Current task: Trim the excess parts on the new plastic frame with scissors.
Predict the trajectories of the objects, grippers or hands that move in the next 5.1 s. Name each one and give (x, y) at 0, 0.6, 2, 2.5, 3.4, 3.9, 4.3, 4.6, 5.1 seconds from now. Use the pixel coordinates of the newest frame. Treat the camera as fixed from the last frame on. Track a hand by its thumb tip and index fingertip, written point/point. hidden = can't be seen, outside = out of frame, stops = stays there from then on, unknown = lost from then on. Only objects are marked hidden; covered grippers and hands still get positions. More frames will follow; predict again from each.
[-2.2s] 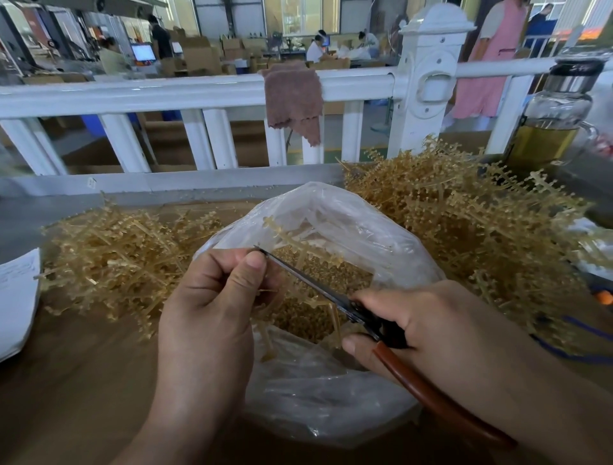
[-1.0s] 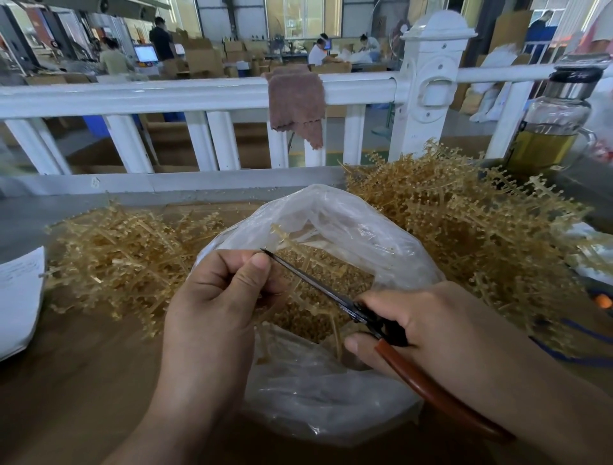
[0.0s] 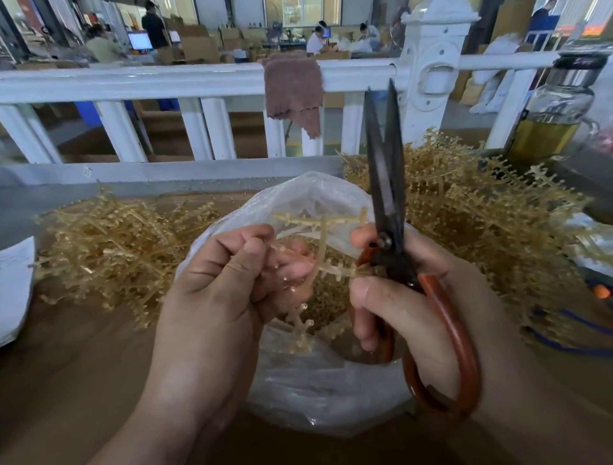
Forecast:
red-handled scissors: (395, 261) (437, 236) (371, 304) (370, 306) (370, 306) (368, 308) (375, 302) stops
amber branched plastic frame: (316, 261) (338, 239) (200, 179) (192, 177) (194, 183) (195, 195) (206, 200) (219, 195) (217, 195)
left hand: (257, 245)/(275, 240) (347, 290)/(342, 290) (240, 236)/(221, 238) (228, 221)/(221, 220) (235, 223)/(229, 229) (236, 242)/(223, 243) (243, 237)/(230, 246) (249, 237)/(239, 252) (244, 238)/(238, 248)
right hand: (355, 295)/(350, 250) (398, 250)/(398, 211) (351, 340)/(337, 286) (348, 331)/(343, 297) (349, 329)/(347, 303) (346, 330)/(342, 298) (341, 329)/(338, 288) (347, 330)/(346, 288) (349, 328)/(339, 286)

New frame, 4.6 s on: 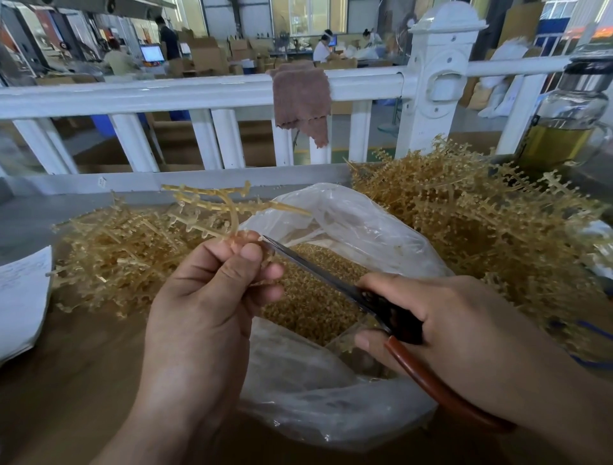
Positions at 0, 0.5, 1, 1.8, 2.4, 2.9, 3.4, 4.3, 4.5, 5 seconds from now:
amber branched plastic frame: (231, 208) (229, 208) (234, 207) (236, 205) (248, 206) (260, 209) (266, 208) (290, 230) (306, 260) (306, 271)
left hand: (259, 249)/(251, 264) (255, 250)/(249, 260) (257, 256)/(244, 260) (264, 253)/(246, 258) (266, 254)/(250, 262) (275, 257)/(260, 265) (272, 258)/(266, 265) (262, 263)/(265, 263) (263, 255)/(272, 257) (300, 285)/(285, 275)
right hand: (358, 343)/(357, 299) (361, 341)/(349, 297) (363, 339)/(354, 304) (364, 336)/(361, 319) (361, 345)/(361, 298) (367, 337)/(353, 291) (367, 334)/(358, 306) (355, 345)/(360, 318) (352, 337)/(359, 315) (356, 336)/(362, 308)

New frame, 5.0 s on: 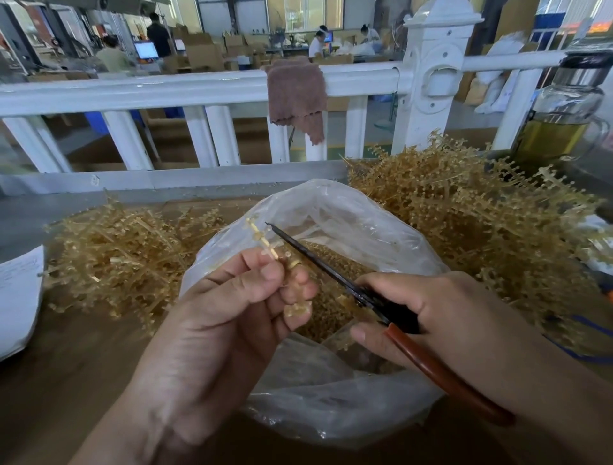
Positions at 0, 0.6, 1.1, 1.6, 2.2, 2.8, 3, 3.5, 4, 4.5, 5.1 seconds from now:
red-handled scissors: (383, 309) (380, 314) (376, 315) (378, 317) (374, 321) (374, 322) (374, 322) (378, 320) (380, 312) stops
amber branched plastic frame: (299, 268) (263, 225) (264, 224) (276, 232) (279, 237) (281, 242) (283, 241) (285, 241) (284, 243) stops
left hand: (292, 283)/(278, 273) (242, 252)/(237, 257) (249, 248)/(239, 261) (267, 251)/(256, 265) (258, 254)/(258, 267) (260, 256)/(260, 269) (263, 258)/(260, 268) (256, 257)/(261, 266) (248, 244)/(257, 260) (247, 248)/(259, 265) (246, 248)/(257, 264)
right hand: (350, 333)/(357, 305) (356, 355)/(345, 274) (351, 350)/(344, 274) (354, 349)/(348, 263) (346, 338)/(341, 301) (346, 340)/(333, 301) (346, 337)/(334, 306) (362, 344)/(345, 303) (366, 339)/(348, 295) (360, 336)/(354, 305) (356, 339)/(352, 308)

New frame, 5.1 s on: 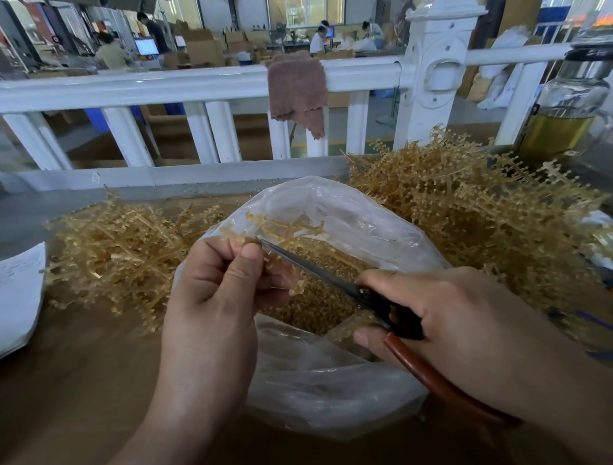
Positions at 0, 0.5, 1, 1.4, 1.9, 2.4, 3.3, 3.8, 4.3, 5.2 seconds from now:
right hand: (356, 335)/(353, 303) (358, 335)/(343, 294) (355, 333)/(345, 303) (359, 332)/(347, 297) (345, 340)/(350, 304) (348, 344)/(343, 298) (352, 348)/(343, 291) (348, 344)/(348, 299) (346, 347)/(345, 305) (343, 346)/(335, 289)

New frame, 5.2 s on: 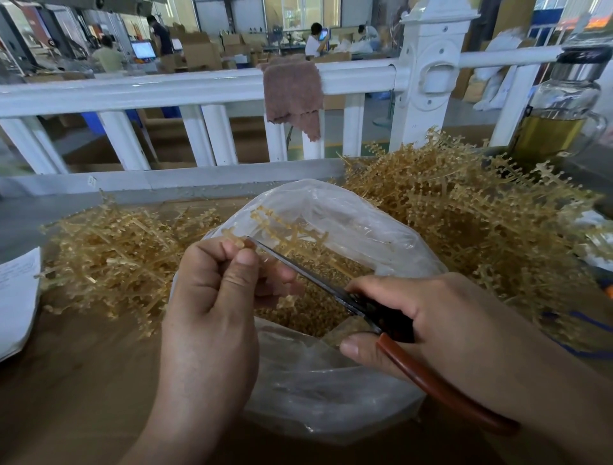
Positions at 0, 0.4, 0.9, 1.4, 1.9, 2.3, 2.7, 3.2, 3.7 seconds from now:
amber branched plastic frame: (287, 247) (291, 247) (275, 275) (286, 263) (288, 263) (289, 263) (288, 264) (284, 270) (290, 274)
left hand: (243, 250)/(253, 257) (251, 252)/(261, 260) (255, 235)/(275, 251) (252, 253)/(256, 260) (248, 252)/(255, 262) (253, 254)/(257, 261) (246, 256)/(256, 261) (241, 251)/(251, 264) (251, 252)/(270, 265)
right hand: (339, 349)/(331, 292) (341, 343)/(336, 300) (352, 339)/(351, 302) (345, 341)/(347, 304) (348, 346)/(348, 299) (349, 340)/(357, 313) (348, 336)/(368, 331) (338, 338)/(342, 300) (353, 335)/(349, 294)

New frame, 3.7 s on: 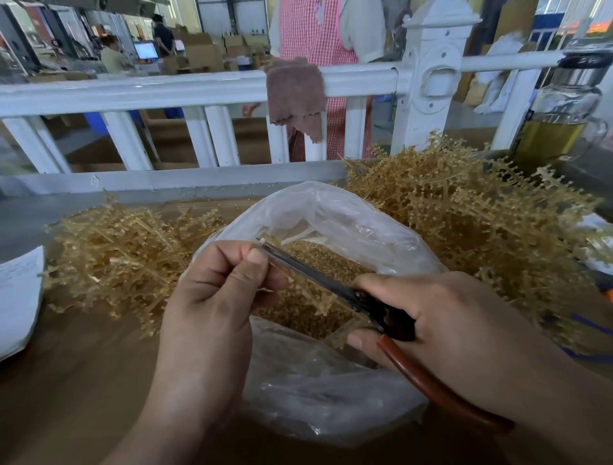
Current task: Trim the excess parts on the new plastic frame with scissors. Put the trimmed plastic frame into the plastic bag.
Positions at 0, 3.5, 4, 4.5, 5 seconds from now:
red-handled scissors: (376, 312) (450, 227) (508, 199) (398, 281) (402, 259)
amber branched plastic frame: hidden (378, 324) (378, 324) (378, 324) (384, 267)
right hand: (354, 337)/(350, 296) (408, 244)/(396, 196) (451, 199)/(460, 185) (381, 284)/(369, 247) (383, 276)/(379, 222)

